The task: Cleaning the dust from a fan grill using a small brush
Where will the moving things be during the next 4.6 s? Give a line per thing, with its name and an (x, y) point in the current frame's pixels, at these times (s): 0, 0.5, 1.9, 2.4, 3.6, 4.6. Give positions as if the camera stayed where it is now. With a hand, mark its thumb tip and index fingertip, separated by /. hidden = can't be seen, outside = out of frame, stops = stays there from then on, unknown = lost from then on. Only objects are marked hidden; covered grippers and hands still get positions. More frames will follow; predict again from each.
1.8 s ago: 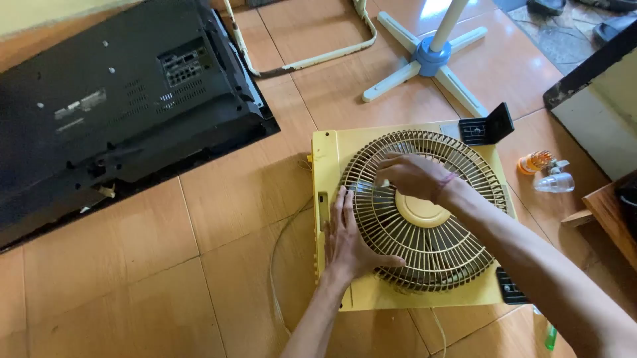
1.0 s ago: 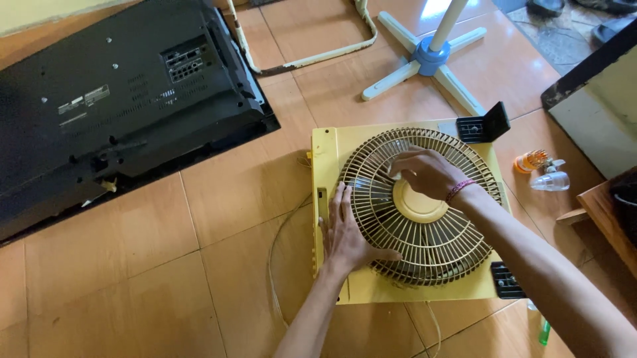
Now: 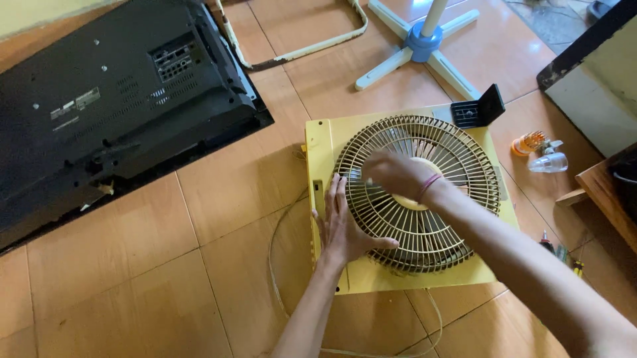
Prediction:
crumpled white tissue wad: (368, 181) hidden (357, 187) hidden hidden (396, 187)
right hand: (378, 170)/(372, 180) (407, 156)/(401, 169) (359, 179)/(351, 182) (371, 185)/(346, 185) (376, 198)/(377, 206) (393, 193)/(383, 187)

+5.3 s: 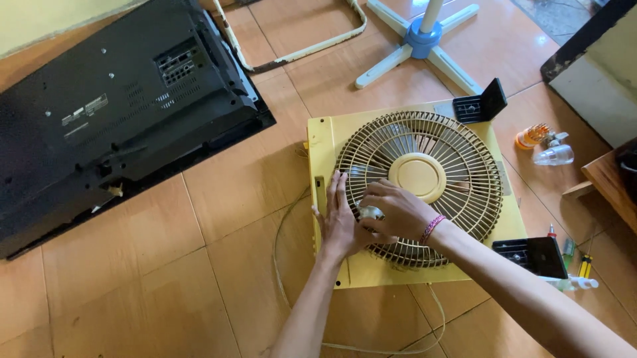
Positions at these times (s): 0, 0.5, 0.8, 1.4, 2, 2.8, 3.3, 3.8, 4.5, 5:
crumpled white tissue wad: (369, 213) (376, 194) (380, 195) (387, 199) (393, 206) (403, 207) (432, 223) (423, 219) (442, 228) (450, 226)
left hand: (356, 233)/(348, 168) (392, 236)/(349, 171) (384, 235)/(347, 171) (394, 235)/(346, 171) (398, 237)/(346, 173) (398, 237)/(345, 172) (435, 244)/(405, 177) (426, 259)/(405, 188) stops
right hand: (361, 221)/(364, 208) (374, 193)/(375, 193) (381, 194)/(387, 201) (397, 197)/(391, 202) (404, 207)/(399, 210) (411, 204)/(411, 207) (434, 224)/(434, 225) (425, 220)/(430, 221) (450, 231)/(453, 233) (459, 227)/(458, 229)

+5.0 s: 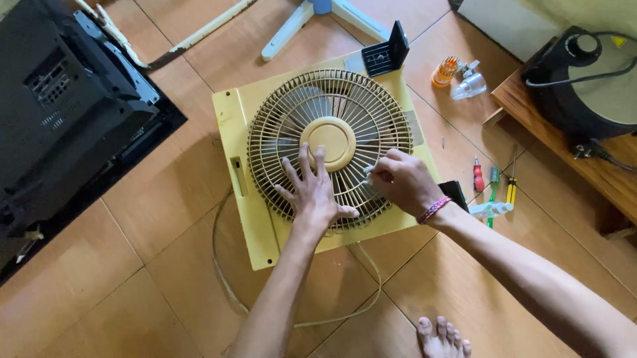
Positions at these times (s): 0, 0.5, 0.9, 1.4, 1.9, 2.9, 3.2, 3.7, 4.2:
crumpled white tissue wad: (369, 174) (368, 162) (359, 154) hidden hidden (361, 125) (373, 117) (362, 99) (350, 109)
right hand: (377, 174)/(377, 175) (374, 164)/(374, 162) (366, 155)/(365, 156) (362, 152)/(362, 155) (360, 144)/(361, 144) (369, 126)/(364, 118) (376, 120)/(375, 111) (365, 102)/(363, 95) (354, 111)/(354, 110)

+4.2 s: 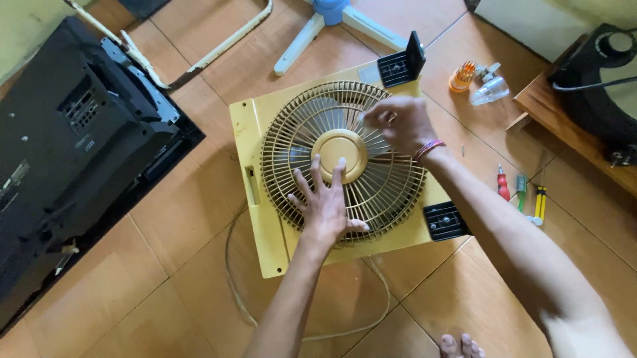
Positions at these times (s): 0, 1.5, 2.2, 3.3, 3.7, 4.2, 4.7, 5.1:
crumpled white tissue wad: (362, 118) (350, 157) (368, 173) (550, 195) (538, 194) (531, 194) (522, 193) (522, 193)
green toothbrush: (521, 193) (521, 193) (521, 193) (521, 193) (530, 225) (562, 191) (432, 116) (322, 153)
left hand: (369, 230)/(343, 166) (369, 225)/(314, 161) (366, 226)/(317, 159) (360, 224)/(316, 167) (360, 223)/(314, 168) (361, 227)/(314, 170) (378, 224)/(320, 177) (373, 211)/(310, 178)
right hand: (367, 120)/(366, 120) (354, 158)/(353, 157) (376, 176)/(374, 173) (561, 195)/(562, 190) (524, 196)/(530, 208) (552, 172)/(563, 178) (434, 129)/(447, 131) (343, 154)/(336, 149)

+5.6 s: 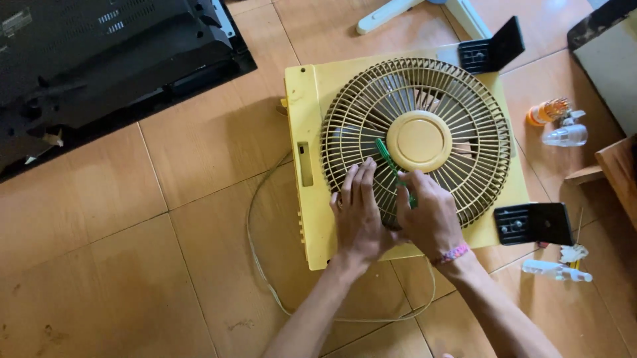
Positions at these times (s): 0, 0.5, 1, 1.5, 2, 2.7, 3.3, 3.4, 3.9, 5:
yellow box fan: (408, 157) (393, 157) (396, 155) (398, 156) (399, 157) (400, 157) (400, 156) (402, 156) (404, 155) (400, 159)
green toothbrush: (394, 168) (382, 164) (391, 173) (398, 181) (400, 178) (416, 193) (412, 188) (441, 192) (451, 186) (389, 159)
left hand: (418, 226)/(377, 162) (403, 216)/(369, 168) (404, 211)/(370, 167) (413, 218)/(372, 166) (417, 218)/(374, 166) (438, 225)/(377, 163) (424, 222)/(374, 164) (426, 227)/(377, 163) (425, 230)/(381, 163) (409, 213)/(382, 170)
right hand: (400, 186)/(398, 177) (389, 187)/(386, 179) (399, 195)/(395, 190) (410, 205)/(403, 200) (411, 201)/(407, 200) (435, 217)/(426, 211) (433, 205)/(421, 199) (464, 209)/(455, 204) (478, 193)/(466, 197) (394, 176)/(391, 173)

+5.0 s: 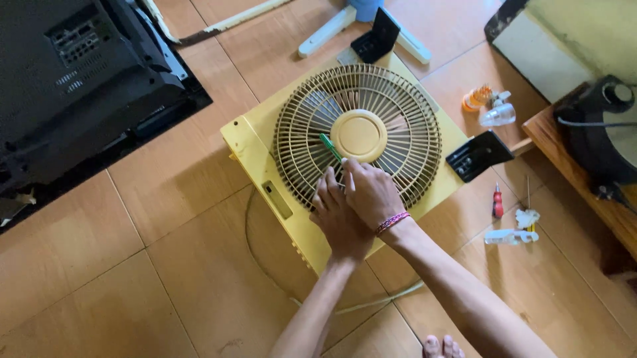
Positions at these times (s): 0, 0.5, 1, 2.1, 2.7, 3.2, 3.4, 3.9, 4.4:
green toothbrush: (336, 155) (336, 154) (349, 163) (525, 175) (582, 211) (540, 199) (496, 198) (402, 205) (366, 208)
small clear spray bottle: (510, 237) (510, 237) (510, 237) hidden (504, 240) (491, 201) (428, 198) (361, 210) (343, 200)
left hand: (369, 202)/(334, 167) (382, 217)/(333, 169) (381, 218)/(333, 171) (398, 237)/(394, 192) (525, 249)/(529, 230) (496, 174)/(503, 170) (429, 155)/(446, 160) (348, 161)/(376, 180) (333, 174)/(356, 195)
right hand: (349, 172)/(346, 169) (346, 170)/(345, 168) (366, 181)/(361, 178) (523, 194)/(526, 187) (575, 228)/(575, 223) (540, 219)/(548, 204) (495, 219)/(504, 194) (409, 226)/(406, 196) (369, 229)/(366, 200)

